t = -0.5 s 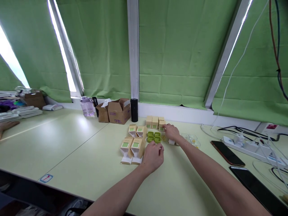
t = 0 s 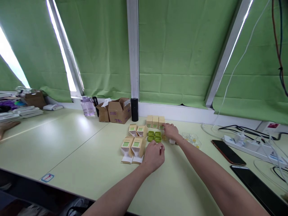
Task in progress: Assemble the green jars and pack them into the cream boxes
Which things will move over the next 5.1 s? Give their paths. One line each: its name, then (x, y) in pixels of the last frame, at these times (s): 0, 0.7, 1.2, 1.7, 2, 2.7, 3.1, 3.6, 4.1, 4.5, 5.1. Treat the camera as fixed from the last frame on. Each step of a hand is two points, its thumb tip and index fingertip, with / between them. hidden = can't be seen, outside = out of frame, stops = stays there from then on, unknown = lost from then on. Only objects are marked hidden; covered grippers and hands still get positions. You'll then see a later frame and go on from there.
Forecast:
green jar lid: (158, 139) (158, 139) (158, 139) (165, 143) (168, 146) (170, 145) (169, 146) (170, 147) (163, 143) (161, 140) (162, 141)
left hand: (161, 149)/(163, 152) (158, 147)/(159, 146) (154, 147)/(156, 145) (158, 151)/(162, 151) (163, 152)/(167, 150) (166, 147)/(167, 140) (164, 145)/(165, 144) (163, 149)/(169, 140) (162, 148)/(165, 138) (160, 147)/(160, 136) (161, 147)/(161, 136)
right hand: (166, 130)/(162, 126) (169, 150)/(167, 150) (169, 156)/(166, 153) (172, 151)/(170, 141) (172, 151)/(170, 142) (174, 151)/(174, 140) (172, 151)/(170, 141) (172, 152)/(172, 145) (173, 146)/(169, 144) (170, 146)/(165, 144) (173, 149)/(169, 149)

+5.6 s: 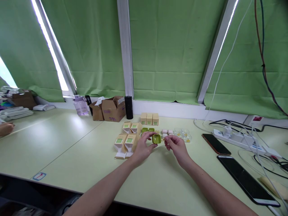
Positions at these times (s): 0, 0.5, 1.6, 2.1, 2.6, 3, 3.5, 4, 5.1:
green jar lid: (156, 139) (158, 140) (159, 143) (159, 144) (160, 146) (159, 143) stops
small gold lid ornament: (164, 139) (163, 139) (161, 142) hidden hidden hidden (157, 141) stops
left hand: (156, 145)/(157, 135) (158, 146)/(158, 136) (159, 149)/(161, 139) (160, 150)/(163, 140) (161, 151)/(164, 140) (158, 148)/(161, 138) (160, 147)/(157, 133) (156, 143)/(157, 143) (156, 142)/(156, 144)
right hand: (165, 137)/(164, 141) (165, 139)/(164, 139) (165, 143)/(161, 141) (164, 144)/(162, 145) (164, 144)/(162, 147) (167, 146)/(161, 141) (165, 146)/(161, 136) (163, 146)/(161, 139) (163, 146)/(161, 139)

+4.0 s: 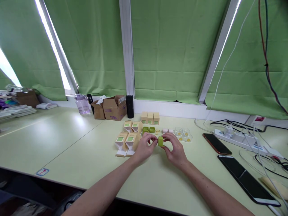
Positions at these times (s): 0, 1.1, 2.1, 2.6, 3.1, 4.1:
left hand: (157, 141)/(157, 142) (156, 141)/(157, 143) (155, 140)/(155, 142) (153, 140)/(154, 133) (157, 144)/(160, 135) (158, 144)/(160, 134)

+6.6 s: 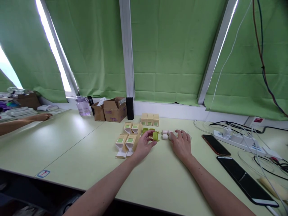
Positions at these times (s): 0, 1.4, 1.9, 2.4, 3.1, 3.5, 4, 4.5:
white inner cup: (171, 136) (166, 137) (164, 137) (162, 139) (162, 140) (162, 140) (159, 139) (158, 141)
left hand: (157, 142)/(154, 132) (156, 142)/(154, 131) (156, 142)/(154, 132) (156, 145)/(157, 134) (158, 146)/(158, 136) (159, 146)/(159, 132) (159, 142)/(158, 133) (159, 142)/(160, 135)
right hand: (175, 140)/(171, 133) (166, 139)/(166, 133) (164, 137)/(163, 134) (161, 139)/(161, 137) (161, 139)/(160, 137) (160, 138)/(161, 137) (160, 143)/(160, 135) (161, 144)/(156, 137)

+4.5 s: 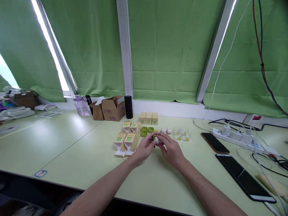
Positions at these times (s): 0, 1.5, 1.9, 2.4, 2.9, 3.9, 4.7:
green jar lid: (155, 137) (153, 140) (155, 137) (155, 137) (159, 137) (154, 134) (148, 130)
small gold lid ornament: hidden hidden hidden hidden (156, 141) hidden (144, 128)
white inner cup: (157, 140) (155, 140) (155, 139) (158, 137) (161, 134) hidden (152, 132)
clear jar base: hidden hidden hidden hidden hidden (178, 138) (166, 132)
left hand: (157, 141)/(159, 134) (159, 142)/(159, 134) (158, 139)/(158, 132) (152, 134)/(155, 131) (153, 142)/(159, 134) (154, 139)/(153, 130) (149, 130)/(150, 135)
right hand: (160, 143)/(155, 136) (160, 143)/(154, 136) (159, 144)/(155, 133) (160, 141)/(160, 134) (163, 136)/(162, 134) (171, 135)/(169, 133) (168, 133)/(170, 134)

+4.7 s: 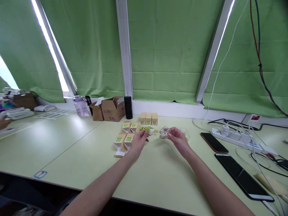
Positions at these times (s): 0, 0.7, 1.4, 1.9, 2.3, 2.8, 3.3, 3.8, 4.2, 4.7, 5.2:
green jar lid: (148, 130) (148, 130) (151, 133) (154, 135) (155, 136) (155, 136) (157, 135) (158, 136) (160, 135) (160, 135) (158, 140)
small gold lid ornament: (144, 128) (144, 128) (148, 130) (151, 132) (152, 133) (153, 133) (156, 132) (157, 133) (159, 132) (159, 132) (157, 137)
white inner cup: (151, 132) (151, 132) (154, 136) (156, 138) hidden hidden hidden hidden hidden hidden hidden
clear jar base: (165, 133) (162, 136) (158, 139) (158, 140) (158, 140) (158, 141) (158, 140) (158, 141) (162, 139) (161, 139) (158, 145)
left hand: (149, 130)/(150, 135) (149, 130)/(150, 135) (153, 133)/(153, 133) (155, 136)/(155, 135) (156, 137)/(155, 136) (156, 138)/(155, 135) (157, 141)/(154, 133) (156, 141)/(155, 135) (153, 136)/(153, 132) (148, 134)/(149, 132) (136, 134)/(132, 133)
right hand: (168, 133)/(170, 134) (161, 138)/(165, 130) (157, 142)/(161, 133) (158, 141)/(161, 133) (158, 141)/(161, 133) (157, 142)/(159, 132) (159, 140)/(160, 133) (159, 139)/(160, 135) (166, 135)/(163, 133) (164, 136)/(165, 131) (159, 145)/(161, 135)

